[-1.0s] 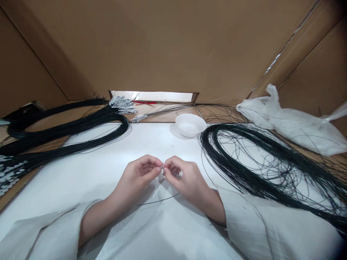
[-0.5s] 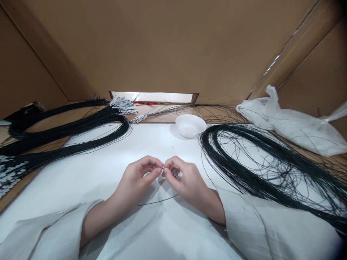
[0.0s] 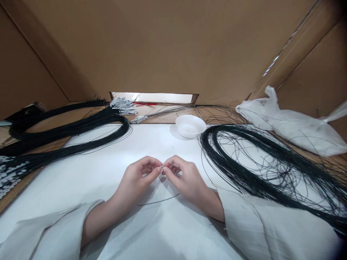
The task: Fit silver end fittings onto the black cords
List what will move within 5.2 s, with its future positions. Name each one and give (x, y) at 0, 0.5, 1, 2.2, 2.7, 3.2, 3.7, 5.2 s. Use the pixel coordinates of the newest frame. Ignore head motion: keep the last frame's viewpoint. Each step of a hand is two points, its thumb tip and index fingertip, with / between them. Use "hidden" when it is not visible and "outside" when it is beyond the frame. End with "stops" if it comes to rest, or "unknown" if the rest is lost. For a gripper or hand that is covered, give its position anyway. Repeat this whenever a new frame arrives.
black cord pair with silver-white fittings: (164, 170) (163, 172) (196, 200) (197, 179) (199, 194) (193, 185) (193, 184) (187, 175)
small silver end fitting: hidden hidden hidden (166, 146) (161, 166) (163, 164) hidden hidden
left hand: (161, 167)/(163, 167) (159, 172)/(164, 170) (159, 169)/(162, 166) (163, 148)/(167, 148) (161, 164)/(164, 165) (161, 163)/(163, 164) (157, 157)/(160, 157) (159, 158)/(159, 161)
right hand: (165, 168)/(163, 169) (165, 169)/(163, 172) (162, 172)/(163, 173) (176, 153)/(177, 156) (165, 167)/(168, 170) (168, 163)/(168, 167) (169, 162)/(168, 167) (171, 166)/(167, 166)

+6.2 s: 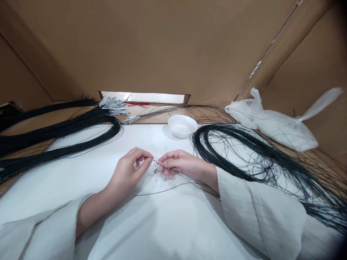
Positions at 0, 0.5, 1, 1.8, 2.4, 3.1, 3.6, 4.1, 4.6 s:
small silver end fitting: hidden hidden hidden (152, 157) (153, 154) (156, 160) (157, 162) stops
left hand: (151, 160)/(152, 161) (153, 161)/(155, 164) (143, 156)/(147, 153) (150, 158)/(152, 160) (152, 155)/(153, 155) (156, 159)/(160, 158) (158, 161)/(160, 161) stops
right hand: (164, 165)/(158, 164) (161, 166)/(158, 166) (164, 159)/(162, 160) (163, 155)/(158, 158) (162, 156)/(156, 160) (159, 165)/(160, 168) (160, 167)/(160, 170) stops

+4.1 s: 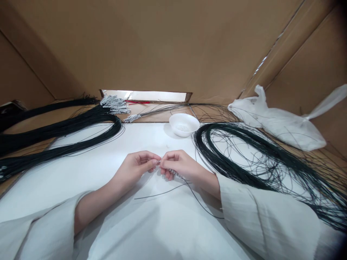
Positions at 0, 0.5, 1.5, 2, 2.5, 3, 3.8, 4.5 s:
black cord pair with silver-white fittings: (183, 179) (183, 179) (193, 193) (196, 198) (196, 200) (198, 201) (197, 201) (192, 194)

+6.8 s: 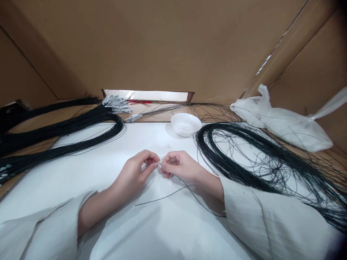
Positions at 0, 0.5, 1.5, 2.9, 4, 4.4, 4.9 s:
black cord pair with silver-white fittings: (184, 183) (191, 192) (182, 179) (181, 179) (186, 179) (187, 180) (162, 163)
right hand: (163, 169)/(163, 171) (159, 167)/(160, 168) (161, 166)/(161, 168) (161, 167)/(159, 168) (163, 166)/(155, 164) (162, 166)/(155, 165) (164, 162)/(159, 159)

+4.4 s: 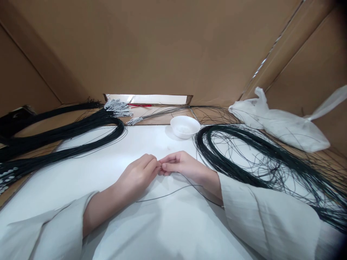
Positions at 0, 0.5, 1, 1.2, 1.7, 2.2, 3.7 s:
black cord pair with silver-white fittings: (187, 181) (163, 164) (166, 164) (166, 164) (165, 164) (170, 163) (167, 163)
left hand: (157, 168)/(160, 171) (157, 166)/(157, 167) (155, 168)/(158, 167) (154, 167)/(158, 166) (154, 167)/(158, 165) (147, 160)/(150, 155) (150, 166)/(154, 164)
right hand: (162, 167)/(155, 166) (164, 163)/(159, 160) (163, 166)/(158, 158) (162, 167)/(158, 166) (162, 167)/(157, 163) stops

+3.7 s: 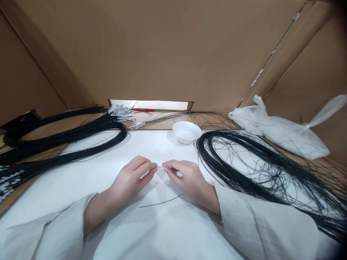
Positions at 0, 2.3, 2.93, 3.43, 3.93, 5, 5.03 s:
black cord pair with silver-white fittings: (169, 168) (212, 88) (190, 109) (166, 118) (166, 118) hidden hidden
thin black cord: (178, 196) (178, 196) (178, 196) (178, 196) hidden (205, 186) (204, 185)
thin black cord: hidden hidden hidden hidden (283, 154) (202, 163) (200, 164)
left hand: (153, 171)/(157, 169) (120, 102)/(120, 106) (149, 119)/(146, 123) unknown
right hand: (167, 170)/(162, 167) (322, 58)/(323, 64) (284, 127)/(280, 128) (277, 170)/(262, 161) (286, 154)/(281, 158) (192, 143)/(187, 146) (189, 145)/(186, 148)

